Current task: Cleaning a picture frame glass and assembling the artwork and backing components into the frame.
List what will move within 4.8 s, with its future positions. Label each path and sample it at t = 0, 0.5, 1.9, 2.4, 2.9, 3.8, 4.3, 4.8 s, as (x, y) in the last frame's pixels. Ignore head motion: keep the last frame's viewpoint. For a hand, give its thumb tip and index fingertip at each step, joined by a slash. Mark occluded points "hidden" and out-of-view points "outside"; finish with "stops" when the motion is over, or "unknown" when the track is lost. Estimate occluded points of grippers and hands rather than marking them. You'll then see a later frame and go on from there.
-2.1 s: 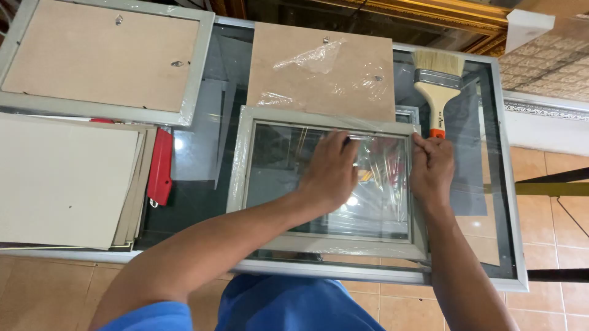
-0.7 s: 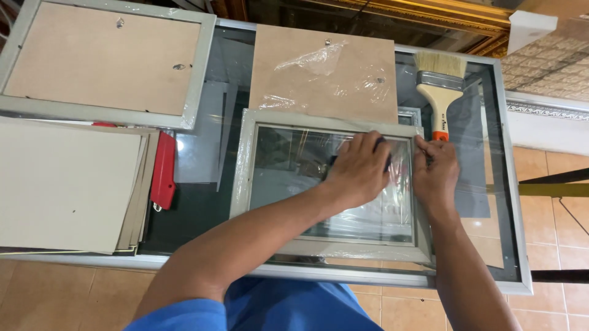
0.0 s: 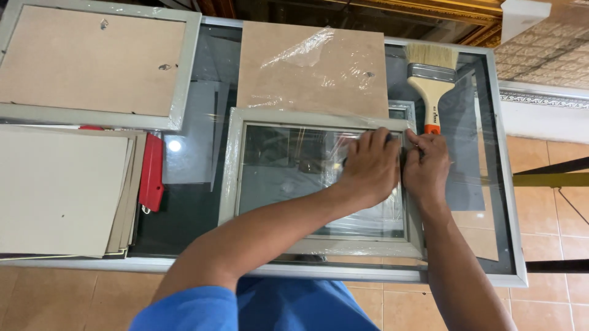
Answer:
dark navy cleaning cloth: (391, 141) (274, 148) (391, 154) (280, 174) (376, 154) (272, 150) (249, 210) (268, 142)
left hand: (395, 167)/(393, 149) (283, 164)/(275, 136) (401, 179)/(403, 160) (293, 197)/(290, 167) (388, 169)/(382, 130) (241, 108)/(237, 111) (238, 101)/(237, 110) (249, 106)/(241, 110)
right hand: (415, 148)/(406, 132) (420, 147)/(411, 130) (421, 148)/(409, 130) (422, 149)/(410, 132) (411, 145)/(419, 120) (271, 162)/(279, 141) (254, 227)/(248, 207) (279, 151)/(273, 131)

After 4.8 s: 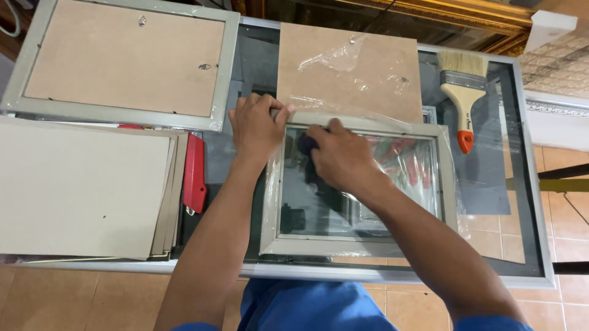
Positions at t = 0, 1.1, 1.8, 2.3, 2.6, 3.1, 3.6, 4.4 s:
dark navy cleaning cloth: (307, 144) (305, 191) (296, 189) (384, 174) (299, 157) (333, 160) (296, 201) (419, 152)
right hand: (318, 154)/(312, 134) (314, 206)/(305, 188) (304, 202)/(294, 188) (385, 185)/(387, 173) (302, 166)/(307, 153) (336, 169)/(339, 156) (306, 218)/(296, 203) (421, 156)/(417, 146)

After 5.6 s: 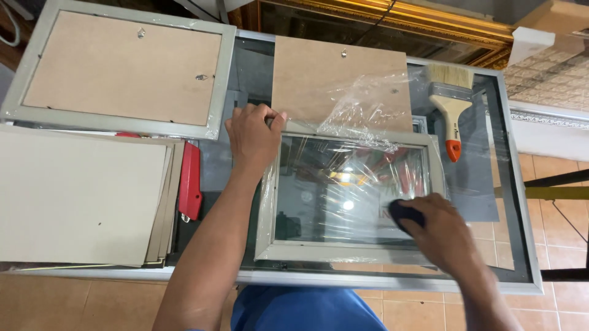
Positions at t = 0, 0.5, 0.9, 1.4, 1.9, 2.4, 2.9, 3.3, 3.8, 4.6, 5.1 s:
dark navy cleaning cloth: (403, 213) (286, 194) (408, 183) (389, 159) (289, 141) (293, 203) (382, 150) (409, 164) (368, 193) (283, 199) (366, 211)
right hand: (405, 225)/(400, 208) (291, 207)/(292, 184) (405, 190)/(417, 185) (392, 163)/(400, 157) (295, 149)/(294, 138) (297, 216)/(292, 201) (384, 156)/(384, 145) (412, 170)/(406, 156) (375, 206)/(364, 188) (292, 219)/(289, 195) (378, 226)/(366, 210)

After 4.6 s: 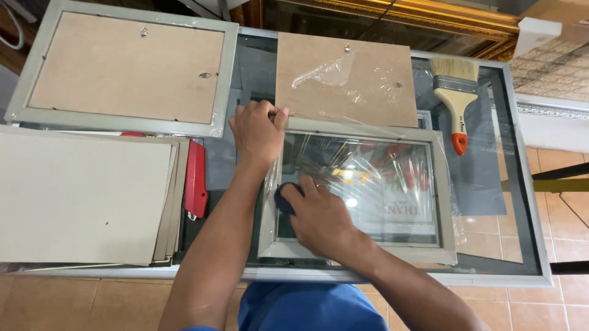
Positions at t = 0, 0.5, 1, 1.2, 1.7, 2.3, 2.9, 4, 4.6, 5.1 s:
dark navy cleaning cloth: (286, 198) (369, 209) (318, 150) (416, 155) (300, 179) (289, 139) (354, 168) (334, 154) (376, 178) (407, 195)
left hand: (286, 111)/(277, 117) (281, 111)/(275, 118) (281, 111)/(275, 117) (284, 110)/(275, 118) (282, 110)/(273, 116) (281, 113)/(272, 117) (285, 98)/(272, 92) (345, 153)/(334, 136) (330, 151)/(319, 136) (432, 161)/(428, 141)
right hand: (295, 217)/(292, 193) (381, 223)/(369, 207) (325, 154)/(326, 143) (417, 162)/(419, 149) (303, 187)/(303, 170) (294, 148)/(291, 135) (349, 174)/(344, 144) (375, 155)/(388, 119) (435, 140)/(430, 133) (441, 134)/(436, 121)

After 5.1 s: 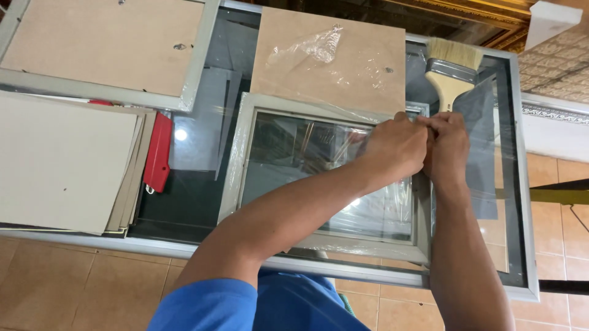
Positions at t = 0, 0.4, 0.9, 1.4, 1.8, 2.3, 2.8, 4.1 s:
dark navy cleaning cloth: (378, 190) (404, 206) (268, 200) (271, 202) (273, 203) (402, 170) hidden hidden
left hand: (415, 157)/(413, 136) (387, 204)/(404, 198) (241, 198)/(269, 203) (410, 209)/(415, 217) (257, 201)/(274, 203) (397, 184)/(400, 186) (313, 158)/(307, 149) (405, 139)/(404, 135)
right hand: (426, 129)/(423, 114) (415, 136)/(415, 123) (420, 139)/(417, 123) (421, 140)/(418, 124) (421, 140)/(418, 125) (422, 139)/(420, 123) (416, 140)/(413, 125) (421, 142)/(416, 125)

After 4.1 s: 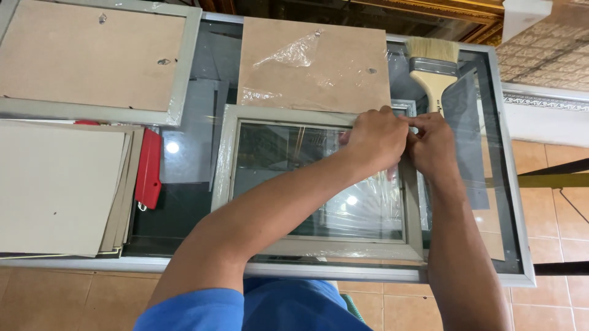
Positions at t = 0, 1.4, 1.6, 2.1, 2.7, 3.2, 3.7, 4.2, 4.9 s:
dark navy cleaning cloth: hidden (303, 145) (348, 154) (350, 150) (389, 146) (310, 138) (276, 142) (325, 195) (355, 150)
grey picture frame with glass and plastic wrap: (318, 181) (315, 184) (315, 184) (320, 182) (267, 167) (267, 167) (321, 180) stops
left hand: (391, 131)/(390, 127) (322, 153)/(302, 125) (331, 144)/(348, 131) (248, 123)/(233, 103) (233, 282)/(337, 232) (268, 126)/(286, 125) (239, 108)/(242, 107) stops
right hand: (407, 134)/(402, 117) (351, 162)/(357, 108) (336, 167)/(369, 120) (346, 164)/(350, 135) (393, 156)/(398, 138) (315, 149)/(319, 133) (283, 156)/(282, 137) (332, 209)/(319, 190) (355, 156)/(362, 142)

